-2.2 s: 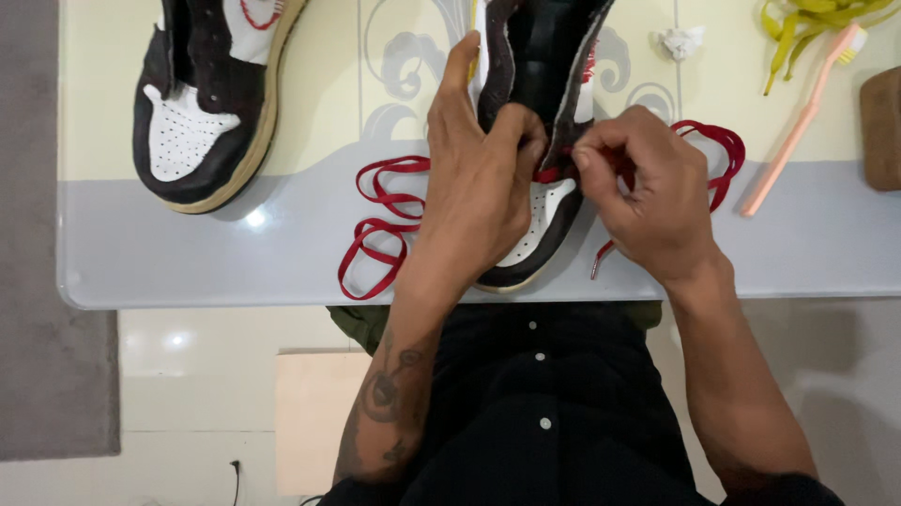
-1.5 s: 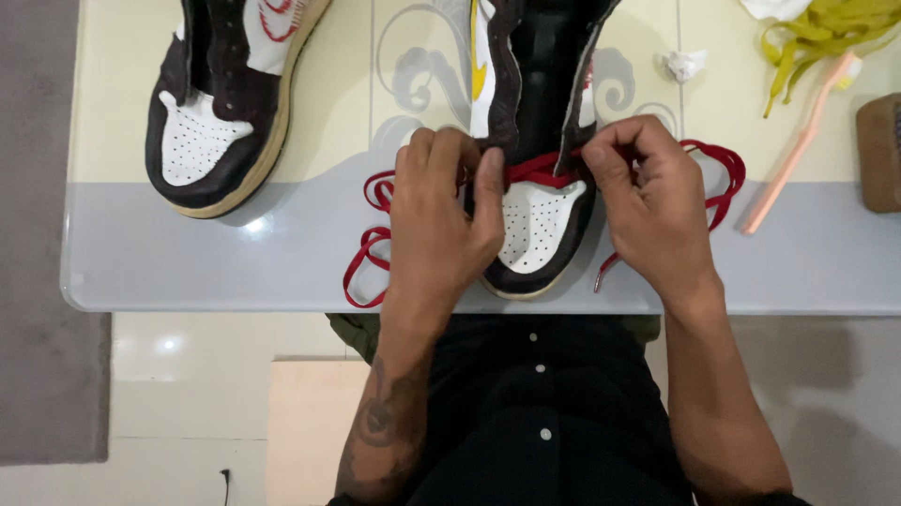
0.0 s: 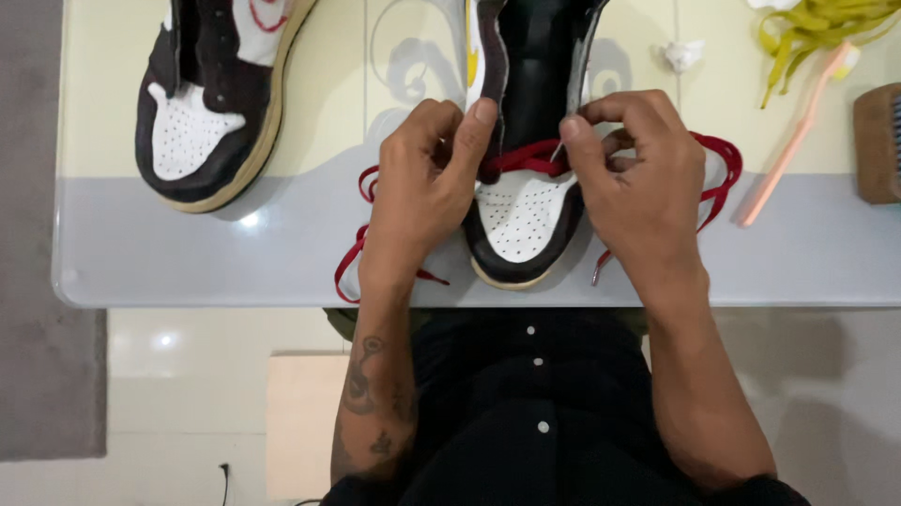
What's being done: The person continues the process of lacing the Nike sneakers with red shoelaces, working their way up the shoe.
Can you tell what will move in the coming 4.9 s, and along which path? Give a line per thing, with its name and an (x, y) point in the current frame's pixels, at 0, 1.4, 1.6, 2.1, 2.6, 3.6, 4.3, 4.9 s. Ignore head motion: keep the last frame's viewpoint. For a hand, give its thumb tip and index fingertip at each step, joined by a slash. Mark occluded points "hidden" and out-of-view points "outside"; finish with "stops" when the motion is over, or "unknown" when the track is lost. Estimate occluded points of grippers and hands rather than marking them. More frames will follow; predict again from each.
black and white sneaker with yellow swoosh: (529, 98) (528, 96) (529, 94) (527, 92) (529, 88) (544, 87) (530, 92) (530, 90)
left hand: (486, 108)/(446, 163) (454, 138)/(450, 161) (490, 177)/(462, 152) (485, 165)/(467, 153) (448, 133)/(456, 147) (510, 117)/(487, 128) (501, 134)/(468, 147) (517, 121)/(460, 164)
right hand: (574, 119)/(579, 121) (550, 170)/(581, 137) (543, 171)/(583, 126) (550, 166)/(576, 133) (590, 145)/(586, 144) (619, 238)/(610, 230) (556, 139)/(579, 100) (578, 129)/(586, 97)

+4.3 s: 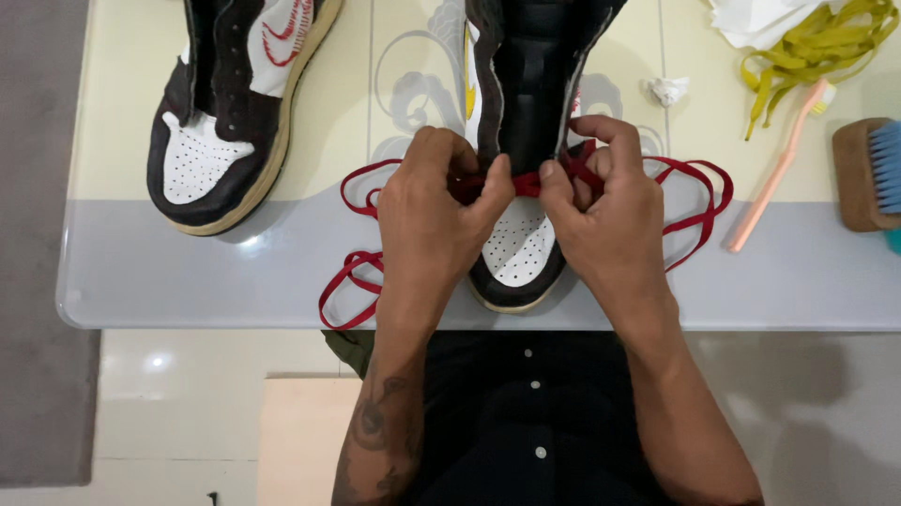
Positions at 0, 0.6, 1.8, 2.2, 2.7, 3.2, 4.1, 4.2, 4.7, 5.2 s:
red shoelace: (525, 184) (527, 183) (529, 184) (529, 186) (512, 189) (516, 189) (507, 194) (506, 195) (501, 192) (511, 187)
left hand: (499, 165)/(468, 177) (514, 154)/(461, 192) (479, 141)/(457, 177) (491, 158)/(474, 185) (472, 159)/(471, 182) (473, 157)/(469, 178) (471, 178)/(479, 173) (485, 184)/(480, 172) (452, 161)/(448, 141) (442, 148)/(462, 160)
right hand: (551, 169)/(573, 134) (572, 160)/(580, 131) (661, 152)/(620, 149) (675, 148)/(603, 191) (554, 139)/(541, 165) (533, 153)/(530, 147) (508, 161)/(507, 160) (508, 160)/(507, 161) (521, 170)/(530, 190) (553, 171)/(549, 204)

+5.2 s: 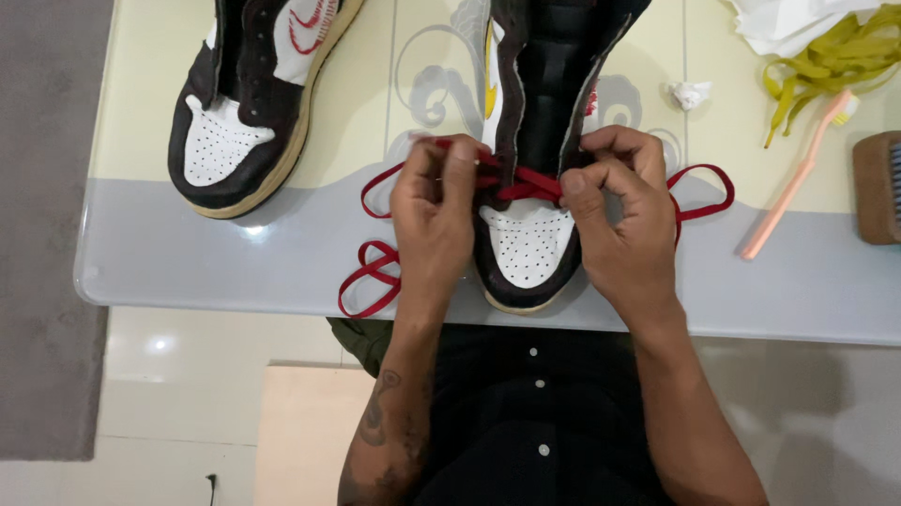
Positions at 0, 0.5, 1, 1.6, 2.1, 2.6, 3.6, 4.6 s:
black and white sneaker with yellow swoosh: (541, 126) (563, 150) (580, 160) (576, 162) stops
red shoelace: (529, 186) (549, 213) (559, 230) stops
left hand: (463, 143)/(482, 156) (477, 173)/(506, 189) (509, 188)/(514, 200) (526, 205)/(520, 195) (521, 211)/(519, 207) (514, 204)/(518, 204) (471, 175)/(496, 193) (461, 185)/(464, 190)
right hand: (572, 171)/(565, 204) (608, 186)/(593, 228) (606, 215)/(596, 243) (601, 195)/(602, 229) (602, 227)/(602, 238) (613, 221)/(609, 216) (603, 218)/(589, 253) (606, 216)/(593, 252)

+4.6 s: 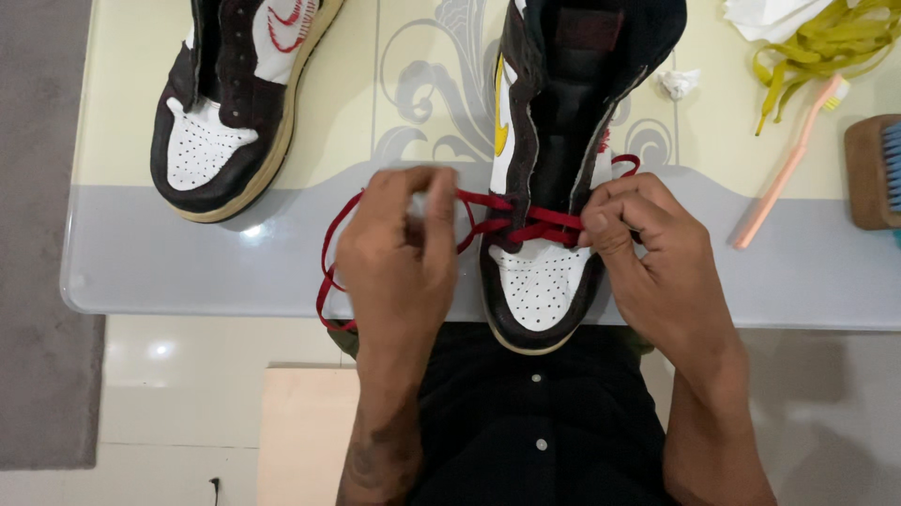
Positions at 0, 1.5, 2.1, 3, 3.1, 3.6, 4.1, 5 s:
left hand: (444, 180)/(447, 185) (462, 169)/(472, 184) (503, 195)/(492, 192) (455, 170)/(465, 189) (451, 167)/(447, 194) (464, 177)/(457, 209) (481, 185)/(479, 200) (465, 174)/(478, 190)
right hand: (594, 208)/(582, 245) (596, 206)/(585, 234) (588, 205)/(579, 229) (586, 206)/(579, 234) (583, 210)/(583, 238) (585, 207)/(582, 234) (581, 214)/(579, 243) (576, 233)/(578, 229)

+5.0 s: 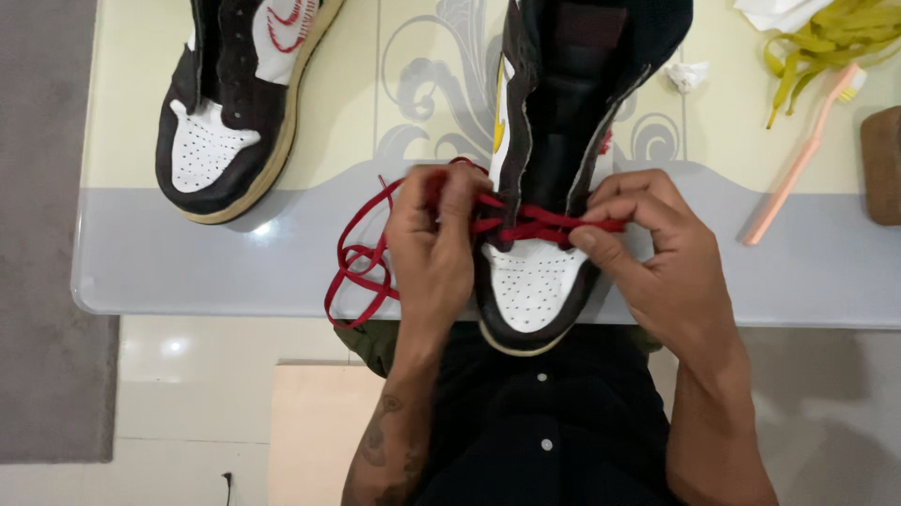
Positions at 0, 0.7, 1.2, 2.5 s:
left hand: (463, 171)/(477, 188) (452, 179)/(478, 187) (462, 193)/(460, 156) (471, 185)/(466, 214)
right hand: (577, 229)/(580, 226) (594, 227)/(603, 218) (594, 242)/(601, 196) (569, 215)/(578, 202)

